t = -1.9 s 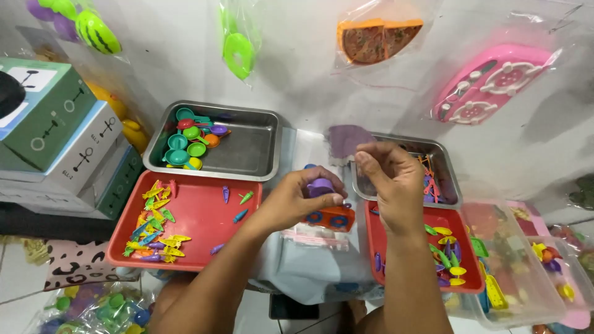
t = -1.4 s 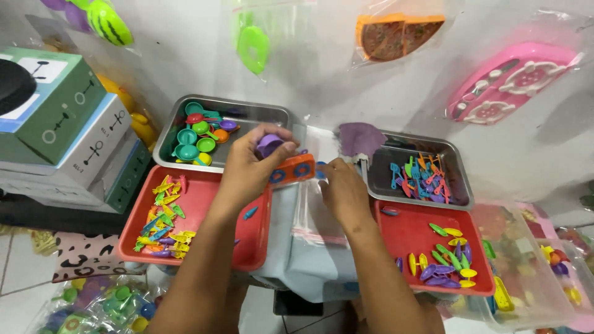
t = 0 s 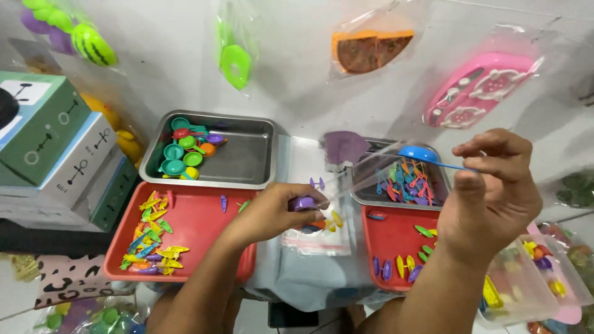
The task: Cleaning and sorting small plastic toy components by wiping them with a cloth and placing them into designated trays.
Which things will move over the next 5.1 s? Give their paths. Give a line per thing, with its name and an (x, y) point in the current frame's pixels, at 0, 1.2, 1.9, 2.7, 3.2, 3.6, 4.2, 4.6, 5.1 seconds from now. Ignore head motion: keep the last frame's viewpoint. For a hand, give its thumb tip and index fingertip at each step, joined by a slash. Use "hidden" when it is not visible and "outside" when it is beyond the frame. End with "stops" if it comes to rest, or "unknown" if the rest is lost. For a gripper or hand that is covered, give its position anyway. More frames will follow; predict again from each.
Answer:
clear bag with orange toy stove and purple pots: (314, 210) (312, 214) (311, 211) (306, 216) (309, 215) (315, 201) (284, 169) (292, 182) (301, 189)
small blue toy pan: (420, 155) (331, 182) (327, 184) (325, 194) (325, 210) (329, 190) (294, 151) (305, 166) (315, 177)
pair of yellow toy corn cobs: (333, 222) (333, 222) (333, 222) (333, 222) (333, 222) (333, 222) (333, 222) (328, 223) (333, 205)
left hand: (317, 220)/(322, 207) (323, 208)/(325, 198) (321, 208)/(322, 193) (318, 208)/(321, 189) (322, 206)/(324, 188) (317, 183)/(319, 169) (277, 148)/(275, 140) (293, 162)/(290, 150) (303, 174)/(302, 161)
right hand: (462, 176)/(472, 167) (366, 152)/(363, 150) (348, 165)/(349, 162) (335, 180)/(336, 179) (347, 170)/(347, 164) (334, 184)/(336, 168) (345, 181)/(347, 171) (338, 228)/(342, 224) (339, 211)/(340, 203)

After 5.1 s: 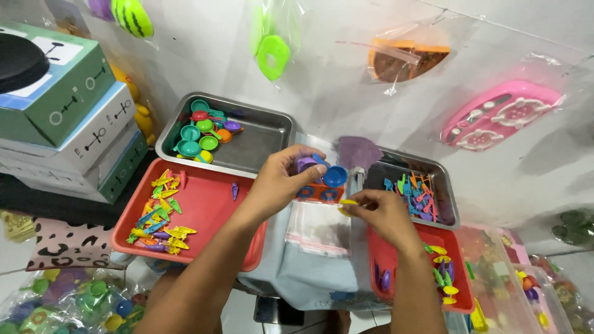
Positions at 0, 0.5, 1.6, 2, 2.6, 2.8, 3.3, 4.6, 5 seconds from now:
clear bag with orange toy stove and purple pots: (320, 186) (340, 214) (344, 209) (342, 214) (328, 216) (340, 209) (337, 226) (338, 215) (336, 216)
small blue toy pan: (335, 175) (355, 215) (349, 212) (348, 218) (342, 220) (351, 217) (352, 225) (359, 212) (357, 217)
pair of yellow toy corn cobs: (346, 206) (411, 179) (420, 188) (396, 188) (366, 169) (391, 164) (367, 182) (361, 183) (356, 192)
left hand: (324, 171)/(323, 158) (343, 209)/(348, 194) (360, 204)/(367, 195) (363, 208)/(366, 202) (353, 186)/(357, 178) (354, 211)/(359, 199) (357, 206)/(360, 202) (356, 207)/(355, 202) (355, 212)/(352, 194)
right hand: (350, 212)/(351, 205) (406, 183)/(410, 177) (399, 199)/(406, 185) (375, 198)/(379, 187) (362, 181)/(363, 172) (382, 175)/(384, 169) (367, 176)/(366, 161) (365, 179)/(366, 166) (364, 190)/(364, 185)

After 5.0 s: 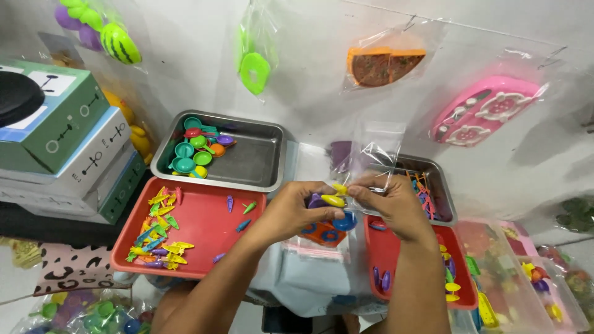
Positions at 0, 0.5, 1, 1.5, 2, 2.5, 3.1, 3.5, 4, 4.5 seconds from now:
clear bag with orange toy stove and purple pots: (325, 221) (326, 221) (329, 215) (330, 219) (329, 218) (334, 217) (333, 215) (322, 204) (278, 175) (288, 190)
small blue toy pan: (344, 221) (345, 218) (350, 208) (353, 213) (352, 215) (355, 214) (356, 209) (340, 192) (291, 160) (304, 175)
pair of yellow toy corn cobs: (336, 196) (335, 187) (342, 183) (345, 188) (342, 187) (344, 186) (344, 199) (318, 185) (271, 159) (285, 173)
small purple toy vegetable pair: hidden hidden hidden hidden hidden hidden hidden hidden (323, 186) (329, 172)
left hand: (341, 216)/(338, 198) (340, 214)/(338, 203) (334, 201)/(336, 187) (339, 206)/(340, 191) (340, 209)/(336, 191) (343, 218)/(342, 191) (341, 223)/(342, 191) (328, 195)/(325, 173) (286, 166)/(277, 146) (295, 183)/(293, 163)
right hand: (352, 194)/(351, 189) (344, 200)/(347, 186) (351, 193)/(355, 178) (352, 197)/(359, 189) (348, 195)/(353, 179) (367, 171)/(370, 169) (355, 174)/(360, 166) (363, 162)/(366, 140) (313, 184)/(330, 190) (322, 180)/(326, 174)

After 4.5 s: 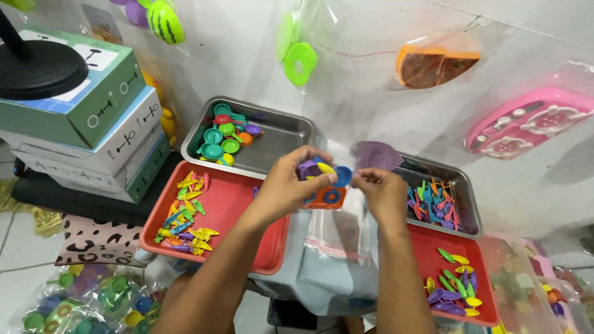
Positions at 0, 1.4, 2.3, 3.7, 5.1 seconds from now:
clear bag with orange toy stove and purple pots: (324, 188) (367, 238) (352, 215) (383, 244) (363, 211)
small blue toy pan: (342, 175) (379, 244) (372, 214) (405, 243) (379, 217)
pair of yellow toy corn cobs: (322, 171) (367, 234) (357, 204) (388, 232) (363, 216)
small purple toy vegetable pair: (358, 173) (466, 204) (381, 196) hidden hidden
left hand: (333, 182)/(331, 162) (368, 247)/(372, 229) (359, 220)/(365, 199) (397, 245)/(396, 211) (360, 185)/(361, 183)
right hand: (350, 180)/(355, 175) (465, 213)/(467, 203) (417, 177)/(415, 170) (411, 232)/(413, 227) (397, 195)/(402, 180)

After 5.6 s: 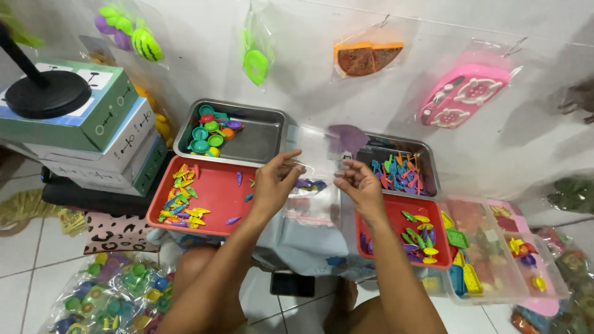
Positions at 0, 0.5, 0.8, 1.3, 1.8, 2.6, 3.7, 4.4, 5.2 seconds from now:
clear bag with orange toy stove and purple pots: (310, 185) (311, 184) (316, 189) (331, 184) (329, 184) (325, 193) hidden (300, 197) (111, 270)
small blue toy pan: (319, 186) (322, 183) (333, 182) (347, 178) (345, 176) (339, 180) hidden hidden hidden
pair of yellow toy corn cobs: (309, 186) (310, 183) (320, 183) (332, 180) (333, 179) (329, 185) hidden (298, 198) (109, 267)
left hand: (299, 171)/(300, 151) (297, 171)/(297, 167) (302, 159)/(301, 157) (330, 198)/(327, 183) (329, 198)/(322, 186) (312, 182)/(326, 185) (316, 179)/(330, 171) (283, 217)/(283, 195) (116, 273)/(109, 271)
right hand: (334, 181)/(343, 162) (335, 179)/(336, 173) (323, 211)/(342, 158) (335, 201)/(344, 180) (362, 192)/(352, 181) (331, 201)/(347, 171) (315, 200)/(319, 165) (321, 195)/(324, 184) unknown

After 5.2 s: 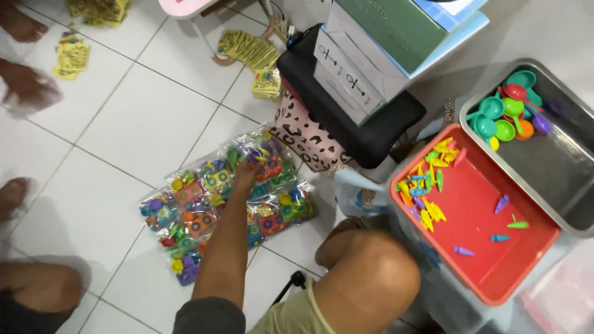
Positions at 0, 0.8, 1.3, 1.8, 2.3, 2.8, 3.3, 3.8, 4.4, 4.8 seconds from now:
left hand: (264, 163)/(259, 157) (267, 163)/(248, 154) (505, 171)/(526, 157) outside outside (519, 301)/(539, 276) (551, 328)/(566, 303) outside outside outside

